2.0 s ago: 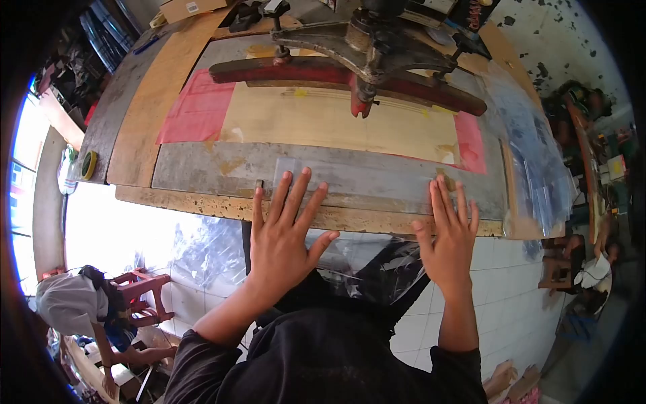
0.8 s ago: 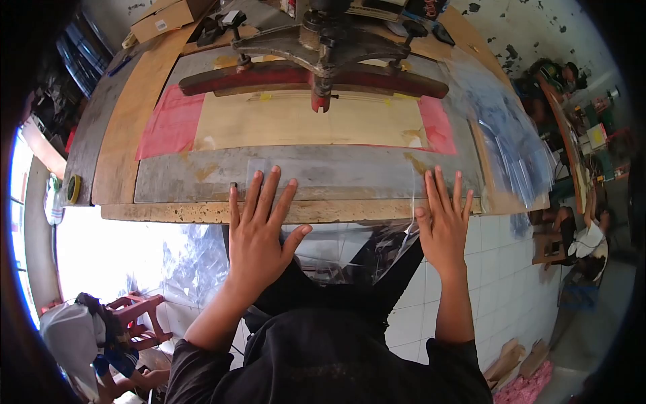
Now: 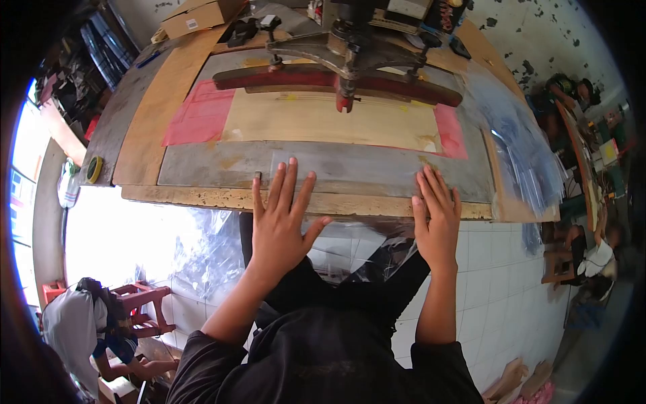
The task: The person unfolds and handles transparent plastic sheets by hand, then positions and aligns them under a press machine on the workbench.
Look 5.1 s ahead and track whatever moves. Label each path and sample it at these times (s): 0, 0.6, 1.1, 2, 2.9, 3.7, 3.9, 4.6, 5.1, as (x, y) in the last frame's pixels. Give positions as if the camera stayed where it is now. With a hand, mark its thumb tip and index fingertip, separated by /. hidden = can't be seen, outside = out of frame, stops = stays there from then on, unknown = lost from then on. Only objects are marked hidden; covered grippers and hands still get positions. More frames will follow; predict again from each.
transparent plastic sheet: (348, 215) (342, 210) (341, 215) (362, 237) (438, 298) (377, 354) (372, 327) (353, 275) (340, 266)
left hand: (327, 218)/(310, 174) (329, 217)/(309, 172) (323, 213)/(310, 173) (323, 223)/(299, 171) (371, 355)/(397, 308) (240, 322)/(239, 195) (205, 241)/(306, 202) (264, 264)/(286, 264) (284, 241)/(309, 262)
right hand: (416, 198)/(420, 174) (414, 199)/(419, 174) (413, 201)/(422, 173) (446, 226)/(462, 208) (527, 256)/(533, 237) unknown

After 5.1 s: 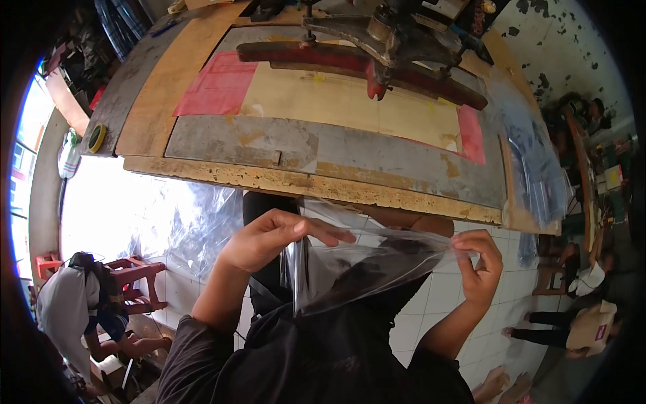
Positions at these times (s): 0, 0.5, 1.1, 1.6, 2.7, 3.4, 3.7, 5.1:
transparent plastic sheet: (361, 258) (365, 257) (363, 264) (366, 266) (371, 270) (374, 278) (374, 275) (378, 262)
left hand: (310, 227)/(332, 251) (304, 226)/(307, 245) (377, 267)/(373, 258) (375, 252)/(381, 244) (317, 252)/(304, 240) (318, 262)/(309, 248) (301, 247)/(293, 237) (314, 166)/(310, 135)
right hand: (456, 249)/(458, 243) (458, 243)/(458, 234) (370, 276)/(392, 234) (382, 259)/(391, 232) (434, 242)/(437, 234) (448, 242)/(450, 235) (464, 237)/(464, 229) (492, 188)/(486, 186)

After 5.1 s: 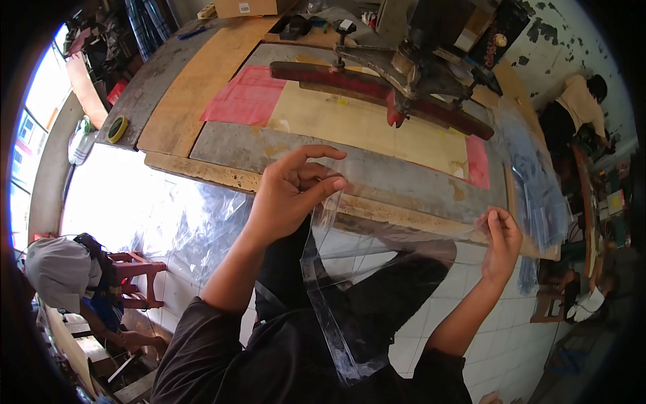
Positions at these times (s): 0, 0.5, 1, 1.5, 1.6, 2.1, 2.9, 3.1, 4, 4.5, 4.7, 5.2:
transparent plastic sheet: (389, 273) (383, 251) (384, 185) (383, 189) (385, 188) (385, 192) (387, 186) (387, 185) (387, 182) (385, 195) (385, 195) (384, 236)
left hand: (340, 181)/(338, 154) (330, 153)/(323, 132) (335, 119)/(335, 112) (331, 132)/(334, 119) (337, 138)/(340, 118) (343, 153)/(343, 123) (342, 139)/(354, 116) (338, 136)/(353, 116) (343, 138)/(351, 119) (332, 131)/(335, 105) (328, 137)/(327, 115) (332, 136)/(330, 101)
right hand: (494, 211)/(489, 209) (475, 178)/(477, 177) (444, 146)/(447, 140) (443, 150)/(444, 145) (440, 158)/(446, 144) (432, 184)/(443, 144) (439, 176)/(444, 146) (442, 179)/(441, 145) (442, 170)/(449, 154) (446, 167)/(452, 146) (446, 171)/(451, 155) (474, 183)/(476, 168)

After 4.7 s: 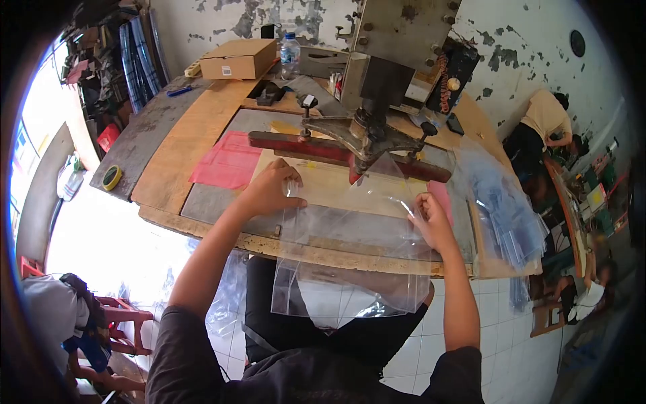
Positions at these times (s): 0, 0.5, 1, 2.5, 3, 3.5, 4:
transparent plastic sheet: (353, 245) (350, 279) (343, 283) stops
left hand: (300, 199)/(298, 179) (299, 200)/(297, 171) (291, 215)/(293, 189) (255, 206)/(259, 181) (242, 208)/(244, 183) (242, 206)/(242, 181) (245, 201)/(246, 177)
right hand: (408, 218)/(412, 202) (430, 224)/(430, 210) (426, 227)/(428, 213) (438, 241)/(432, 218) (433, 243)/(433, 233) (431, 229)/(439, 230) (427, 231)/(438, 226)

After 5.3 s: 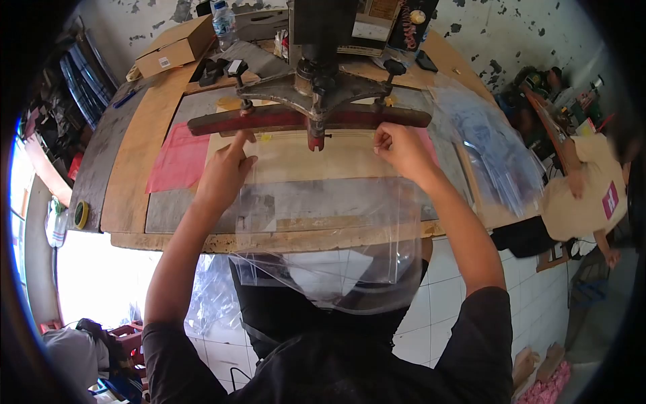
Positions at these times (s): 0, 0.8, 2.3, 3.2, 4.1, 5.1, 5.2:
transparent plastic sheet: (325, 222) (324, 221) (327, 209) stops
left hand: (250, 159)/(249, 142) (251, 171)/(258, 159) (263, 180)/(259, 159) (264, 190)/(257, 158) (258, 189)/(252, 162) stops
right hand: (377, 150)/(379, 145) (382, 154)/(377, 150) (375, 161)/(379, 154) (374, 164)/(379, 152) unknown

